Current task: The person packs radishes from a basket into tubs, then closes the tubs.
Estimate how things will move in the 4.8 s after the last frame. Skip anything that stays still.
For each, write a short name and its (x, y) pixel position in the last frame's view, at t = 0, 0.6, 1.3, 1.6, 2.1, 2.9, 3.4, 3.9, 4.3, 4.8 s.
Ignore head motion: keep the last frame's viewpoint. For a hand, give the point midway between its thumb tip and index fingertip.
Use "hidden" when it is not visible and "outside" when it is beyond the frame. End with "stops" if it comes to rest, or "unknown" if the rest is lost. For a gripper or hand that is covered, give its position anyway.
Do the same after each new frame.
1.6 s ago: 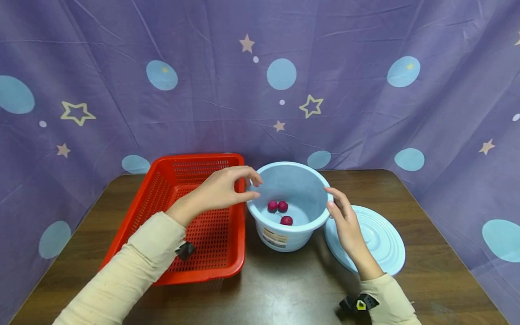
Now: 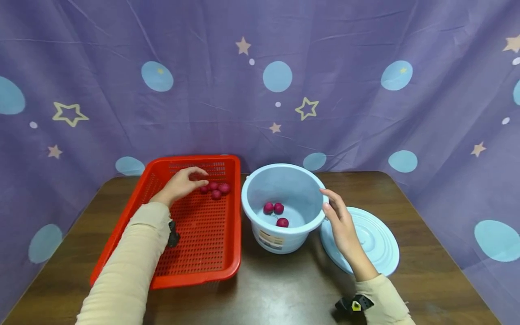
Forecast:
small red radish: (204, 190) (204, 190) (204, 188) (205, 187) (207, 177) (231, 172) (255, 177) (270, 192) (274, 203) (269, 212)
left hand: (201, 179) (200, 185) (200, 187) (200, 187) (204, 177) (229, 173) (252, 178) (265, 194) (270, 205) (261, 190)

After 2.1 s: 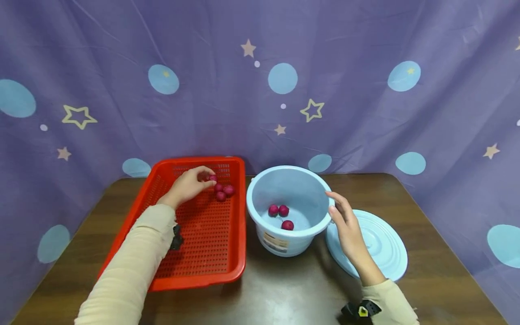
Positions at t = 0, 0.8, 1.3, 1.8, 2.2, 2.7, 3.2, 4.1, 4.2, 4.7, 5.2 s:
small red radish: (212, 179) (236, 174) (260, 178) (275, 193) (279, 204) (274, 214) (269, 224) stops
left hand: (209, 179) (234, 175) (257, 180) (270, 196) (275, 207) (266, 191) (236, 172) (215, 188) (215, 190) (215, 195) (216, 196)

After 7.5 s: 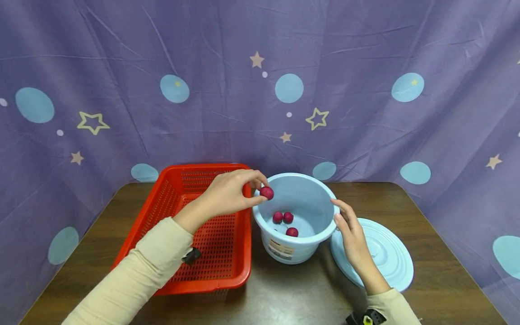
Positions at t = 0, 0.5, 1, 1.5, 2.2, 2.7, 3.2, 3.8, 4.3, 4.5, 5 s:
small red radish: (266, 192) (271, 204) hidden hidden hidden hidden hidden hidden hidden hidden hidden
left hand: (260, 193) (265, 205) (264, 201) (246, 185) (225, 186) (221, 191) (222, 194) (221, 194) (218, 191) (219, 188) (228, 192)

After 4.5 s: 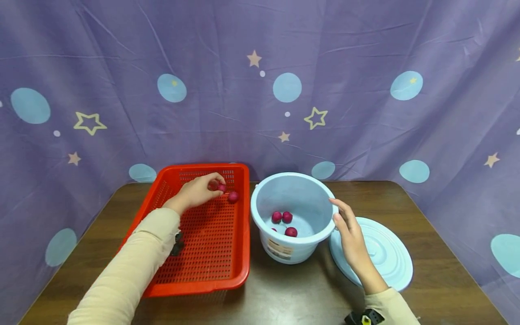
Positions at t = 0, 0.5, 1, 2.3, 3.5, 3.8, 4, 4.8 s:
small red radish: (222, 188) (230, 192) (246, 190) (303, 208) (303, 225) stops
left hand: (218, 188) (226, 192) (243, 191) (298, 210) (257, 183) (242, 180) (237, 180) (229, 189)

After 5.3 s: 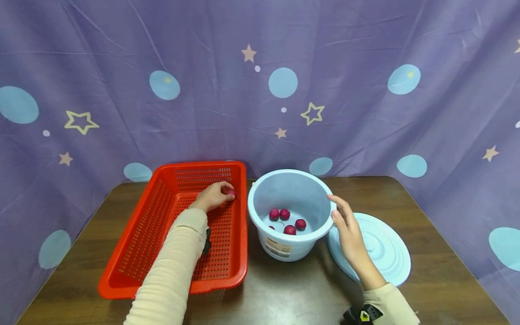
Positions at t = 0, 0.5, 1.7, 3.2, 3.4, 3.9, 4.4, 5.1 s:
larger red radish: (230, 193) (231, 194) (245, 179) (288, 204) (289, 205) (268, 219) stops
left hand: (227, 193) (227, 194) (242, 179) (287, 205) (287, 202) (282, 198) (286, 204) (340, 279)
right hand: (324, 203) (325, 203) (325, 203) (325, 203) (325, 203) (325, 203) (336, 200) (376, 224)

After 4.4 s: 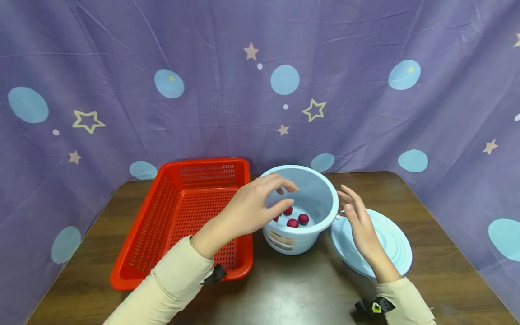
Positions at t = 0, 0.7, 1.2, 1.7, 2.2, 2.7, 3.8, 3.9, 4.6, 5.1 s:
light blue tub lid: (373, 241) (373, 241) (373, 241) (373, 241) (369, 239) (372, 239) (391, 224) (396, 225) (391, 222) (342, 203)
left hand: (289, 198) (342, 269) (342, 254) (338, 248) (336, 245) (337, 244) (351, 232) (353, 233) (348, 228) (300, 210)
right hand: (338, 195) (377, 218) (397, 241) (400, 250) (397, 250) (399, 250) (427, 238) (433, 238) (430, 231) (382, 213)

